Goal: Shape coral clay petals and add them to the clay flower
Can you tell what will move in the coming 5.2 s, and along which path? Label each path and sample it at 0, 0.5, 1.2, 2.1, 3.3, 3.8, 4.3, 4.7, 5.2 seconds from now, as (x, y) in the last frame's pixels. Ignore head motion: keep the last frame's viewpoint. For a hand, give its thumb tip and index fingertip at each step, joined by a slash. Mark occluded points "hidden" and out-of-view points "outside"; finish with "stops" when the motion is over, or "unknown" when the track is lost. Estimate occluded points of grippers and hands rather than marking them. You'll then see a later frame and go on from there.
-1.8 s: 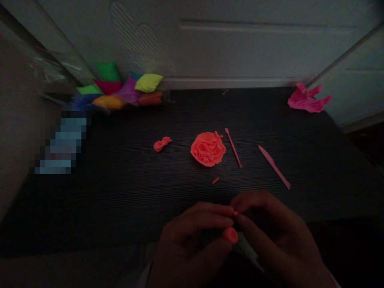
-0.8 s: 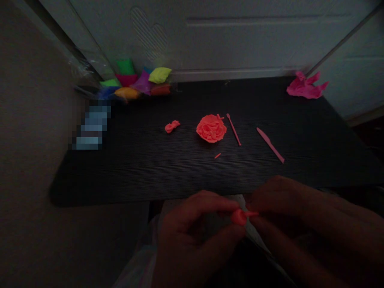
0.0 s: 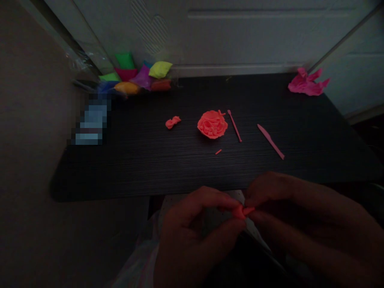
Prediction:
small molded coral clay piece: (240, 212) (237, 209) (237, 209) (221, 183) (222, 188) (228, 193) (227, 192) (231, 191) (227, 190)
left hand: (243, 221)/(246, 211) (241, 217)/(244, 209) (238, 215)/(244, 207) (219, 186)/(216, 181) (217, 185)/(221, 183) (226, 194)/(214, 167) (223, 194)/(209, 168) (220, 197)/(228, 188) (217, 195)/(226, 189)
right hand: (252, 216)/(248, 213) (253, 216)/(251, 217) (249, 217)/(247, 217) (226, 181)/(220, 171) (228, 186)/(224, 183) (227, 206)/(220, 196) (227, 200)/(223, 193) (229, 200)/(225, 191) (225, 198)/(222, 191)

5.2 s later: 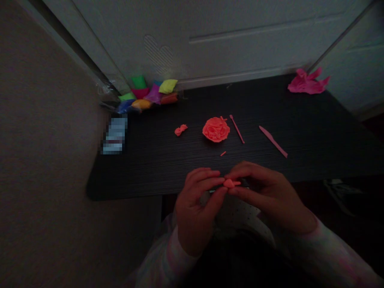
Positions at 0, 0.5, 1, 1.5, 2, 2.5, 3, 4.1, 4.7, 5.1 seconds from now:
small molded coral clay piece: (229, 184) (217, 173) (209, 164) (206, 153) (206, 153) hidden hidden hidden hidden hidden
pink plastic clay knife: (274, 142) (274, 142) (274, 142) (274, 142) (274, 142) (270, 137) (279, 147) (238, 162) stops
left hand: (222, 189)/(228, 182) (215, 174)/(209, 167) (210, 165)/(206, 160) (207, 154)/(207, 152) (207, 155)/(207, 155) (212, 156)/(212, 151) (218, 156)/(219, 153) (222, 155)/(223, 155) stops
right hand: (229, 191)/(226, 185) (224, 182)/(217, 167) (233, 157)/(229, 154) (225, 155)/(220, 150) (226, 154)/(223, 150) (271, 137)/(269, 142) (276, 149)/(277, 148) (238, 167)/(233, 164) stops

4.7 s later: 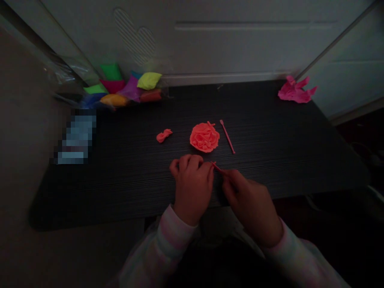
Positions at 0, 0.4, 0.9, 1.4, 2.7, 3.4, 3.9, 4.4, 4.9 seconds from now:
small molded coral clay piece: hidden hidden hidden (190, 166) (236, 215) (245, 235) (244, 234) (228, 218) (239, 185)
pink plastic clay knife: (227, 175) (227, 174) (235, 174) (257, 158) (260, 161) stops
left hand: (212, 168)/(213, 167) (212, 168)/(213, 168) (212, 169)/(213, 170) (172, 163)/(172, 162) (239, 232)/(251, 225) (240, 250)/(263, 254) (244, 249)/(260, 250) (228, 231)/(239, 227) (219, 192)/(221, 182)
right hand: (227, 181)/(222, 176) (227, 181)/(221, 176) (238, 179)/(233, 174) (256, 161)/(255, 155) (261, 228)/(255, 219) (260, 250)/(256, 256) (253, 245)/(254, 254) (236, 230)/(233, 229) (240, 191)/(238, 185)

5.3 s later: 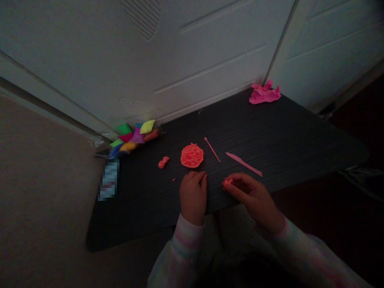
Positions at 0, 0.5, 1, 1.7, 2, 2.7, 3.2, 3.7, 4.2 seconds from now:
small molded coral clay piece: (227, 182) (234, 190) (232, 213) (230, 212) (229, 209) (204, 203) outside outside outside
tiny coral clay strip: (211, 181) (224, 186) hidden hidden hidden hidden hidden hidden hidden
left hand: (205, 176)/(208, 174) (221, 186)/(220, 183) (229, 211)/(231, 210) (224, 209)/(226, 208) (222, 208)/(223, 198) (203, 213)/(195, 205) unknown
right hand: (225, 187)/(226, 183) (229, 197)/(232, 191) (228, 223)/(228, 216) (225, 221)/(225, 217) (227, 218)/(224, 213) (222, 220)/(213, 198) outside outside outside

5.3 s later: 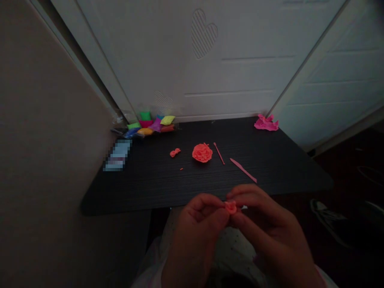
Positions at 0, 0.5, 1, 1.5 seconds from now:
small molded coral clay piece: (231, 207) (229, 214) (229, 211) (202, 189)
left hand: (228, 209)/(223, 207) (224, 215)/(228, 213) (224, 213)/(229, 211) (205, 192)/(204, 187)
right hand: (231, 217)/(229, 212) (229, 223)/(225, 218) (229, 218)/(226, 216) (230, 178)/(228, 174)

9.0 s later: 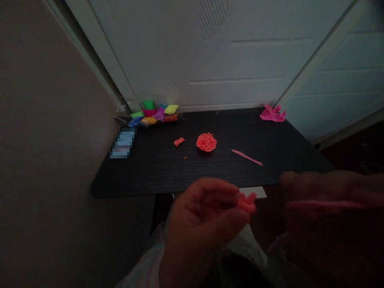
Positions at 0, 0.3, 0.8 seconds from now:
small molded coral clay piece: (246, 203) (225, 184) (219, 180)
thin pink sculpting stick: hidden (323, 193) (306, 184)
left hand: (252, 210)/(238, 192) (224, 187)/(220, 181) (217, 184)/(214, 177)

